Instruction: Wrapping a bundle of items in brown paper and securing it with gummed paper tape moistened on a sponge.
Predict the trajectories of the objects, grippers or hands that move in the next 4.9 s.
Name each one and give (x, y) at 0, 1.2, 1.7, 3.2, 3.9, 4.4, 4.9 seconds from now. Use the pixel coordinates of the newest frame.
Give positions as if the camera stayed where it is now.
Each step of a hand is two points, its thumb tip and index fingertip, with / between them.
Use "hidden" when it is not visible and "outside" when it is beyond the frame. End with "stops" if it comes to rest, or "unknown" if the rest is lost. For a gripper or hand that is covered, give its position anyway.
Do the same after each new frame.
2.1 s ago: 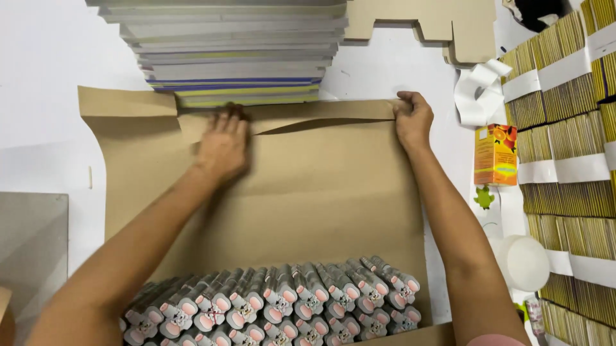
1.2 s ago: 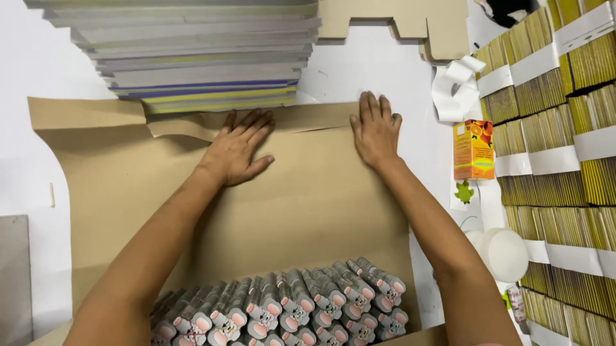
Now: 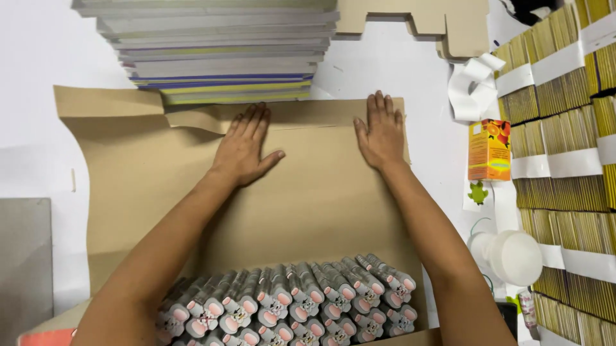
left hand: (283, 153)/(265, 108) (144, 110)/(148, 112) (151, 130)/(154, 107) (161, 134)/(162, 109) (158, 136)/(148, 107) (158, 139)/(161, 108) (161, 134)/(138, 99)
right hand: (357, 122)/(372, 96) (220, 143)/(194, 120) (219, 143)/(189, 117) (202, 137)/(177, 114) (209, 138)/(193, 110) (222, 139)/(225, 113) (343, 120)/(357, 97)

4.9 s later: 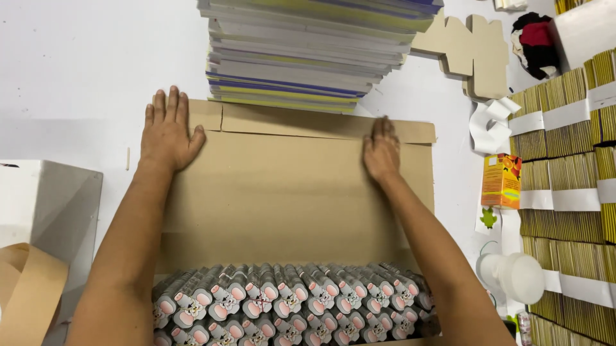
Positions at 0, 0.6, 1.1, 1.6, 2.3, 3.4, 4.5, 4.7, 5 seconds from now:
brown paper wrapper with bundle: (294, 211) (305, 226) (315, 332) outside outside (298, 269) (286, 242) (283, 251) outside
left hand: (200, 128)/(182, 92) (205, 119)/(155, 87) outside/(293, 322) outside/(265, 319) (268, 341)/(268, 334) outside/(338, 341) unknown
right hand: (367, 135)/(380, 116) (413, 149)/(439, 128) outside/(381, 312) outside/(363, 307) (376, 324)/(380, 320) (331, 110)/(336, 104) (359, 127)/(366, 107) (362, 120)/(363, 110) (405, 213)/(393, 197)

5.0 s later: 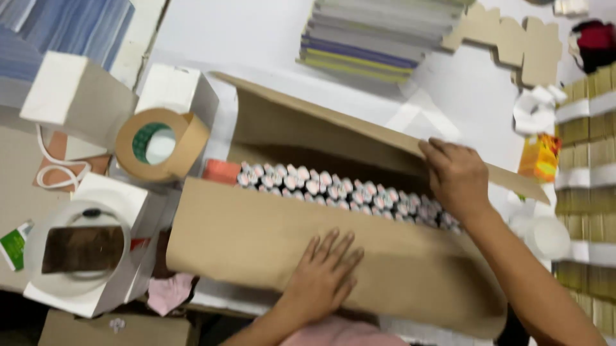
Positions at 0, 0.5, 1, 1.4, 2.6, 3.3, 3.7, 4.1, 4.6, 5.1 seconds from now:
brown paper wrapper with bundle: (342, 211) (336, 248) (343, 260) (342, 251) (267, 311) stops
roll of brown paper tape: (159, 144) (159, 144) (159, 144) (159, 144) (159, 144) (183, 170) (267, 260) (231, 237) (218, 224) (187, 213)
strip of brown gummed tape: hidden hidden hidden hidden hidden hidden hidden (106, 225) (216, 330) (172, 343)
left hand: (353, 283)/(359, 253) (346, 281)/(341, 275) (333, 275)/(342, 273) (329, 273)/(337, 270) (319, 277)/(316, 248) (225, 162)/(219, 159) (185, 306)/(230, 250) (94, 276)/(120, 254) (182, 294)/(99, 207) (167, 278)/(134, 223)
right hand: (430, 161)/(422, 147) (411, 285)/(405, 269) (401, 295)/(399, 278) (340, 316)/(346, 289) (329, 292)/(313, 258) (356, 135)/(347, 105) (347, 200)/(327, 184) (250, 194)/(244, 198) (256, 184)/(243, 176) (229, 188)/(210, 156)

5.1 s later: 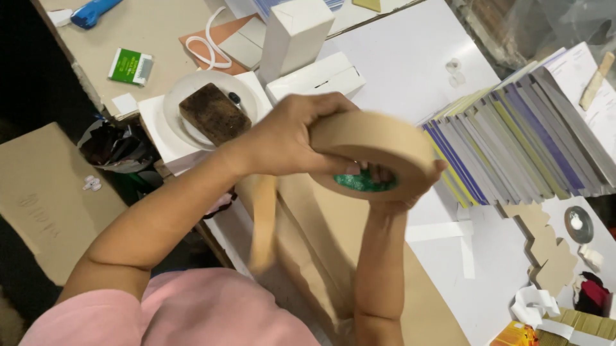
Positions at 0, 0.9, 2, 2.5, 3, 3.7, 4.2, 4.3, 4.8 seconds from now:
brown paper wrapper with bundle: (332, 259) (332, 259) (332, 259) (332, 259) (332, 259) (332, 259) (324, 277) (330, 276) (321, 266)
roll of brown paper tape: (371, 156) (341, 176) (329, 175) (343, 170) (334, 90) (312, 93) stops
strip of brown gummed tape: (264, 221) hidden hidden (341, 170) (277, 104) (399, 170) (268, 192) (246, 175) (207, 111)
left hand: (350, 180)/(361, 134) (334, 189)/(344, 149) (326, 169)/(307, 161) (360, 188)/(350, 143) (334, 121)/(335, 102) (380, 203)/(386, 184) (319, 318)/(336, 298) (322, 316)/(336, 299) (329, 317)/(341, 299)
right hand: (396, 165)/(385, 137) (360, 166)/(357, 146) (340, 165)/(342, 164) (364, 155)/(358, 159) (423, 146)/(435, 131) (443, 164)/(442, 174) (297, 150)/(303, 149) (276, 110)/(281, 113) (204, 136)/(205, 131)

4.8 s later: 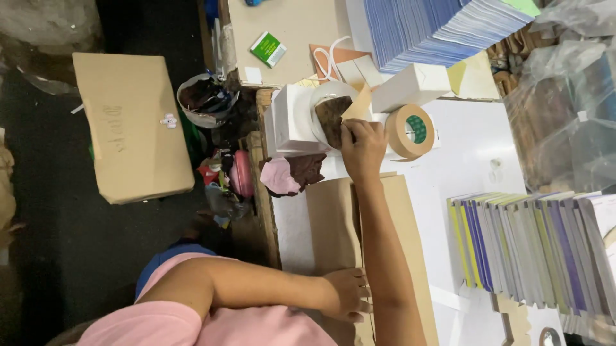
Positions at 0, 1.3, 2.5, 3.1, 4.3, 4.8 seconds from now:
brown paper wrapper with bundle: (371, 274) (372, 281) (424, 284) (428, 298) (421, 299) (423, 298)
strip of brown gummed tape: (358, 108) (344, 128) (486, 289) (407, 297) (395, 299) (393, 306)
left hand: (359, 320)/(372, 310) (356, 317)/(373, 305) (385, 309)/(403, 295) (400, 304)/(401, 288) (392, 284)/(403, 249) (386, 260)/(408, 247)
right hand: (344, 126)/(346, 123) (349, 147)/(338, 120) (437, 307)/(444, 301) (399, 333)/(406, 335) (398, 325)/(414, 315) outside/(400, 345)

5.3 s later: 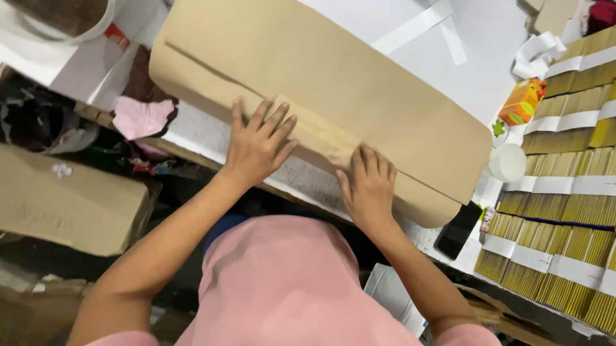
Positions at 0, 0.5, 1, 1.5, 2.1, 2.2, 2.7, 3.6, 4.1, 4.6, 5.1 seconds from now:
brown paper wrapper with bundle: (322, 106) (321, 107) (326, 111) (341, 99) (353, 93) (349, 96) (345, 103) (345, 103) (345, 103) (335, 91) (319, 80)
strip of brown gummed tape: (318, 133) (326, 137) (314, 101) stops
red-orange rectangular block: hidden hidden hidden hidden hidden hidden hidden (208, 24) outside stops
left hand: (294, 143)/(293, 119) (311, 146)/(299, 123) (174, 61)/(162, 48) (209, 25)/(222, 31) (227, 37)/(243, 40) (219, 30)/(238, 33) (221, 87)/(237, 68) (189, 93)/(187, 72) (178, 106)/(157, 96) (269, 125)/(244, 118) (251, 106)/(257, 95)
right hand: (335, 175)/(349, 148) (353, 187)/(352, 162) (353, 155)/(349, 146) (324, 99)/(338, 66) (351, 112)/(362, 81) (351, 115)/(363, 84) (309, 48)/(308, 11) outside outside (312, 32)/(309, 41) (287, 44)/(292, 51)

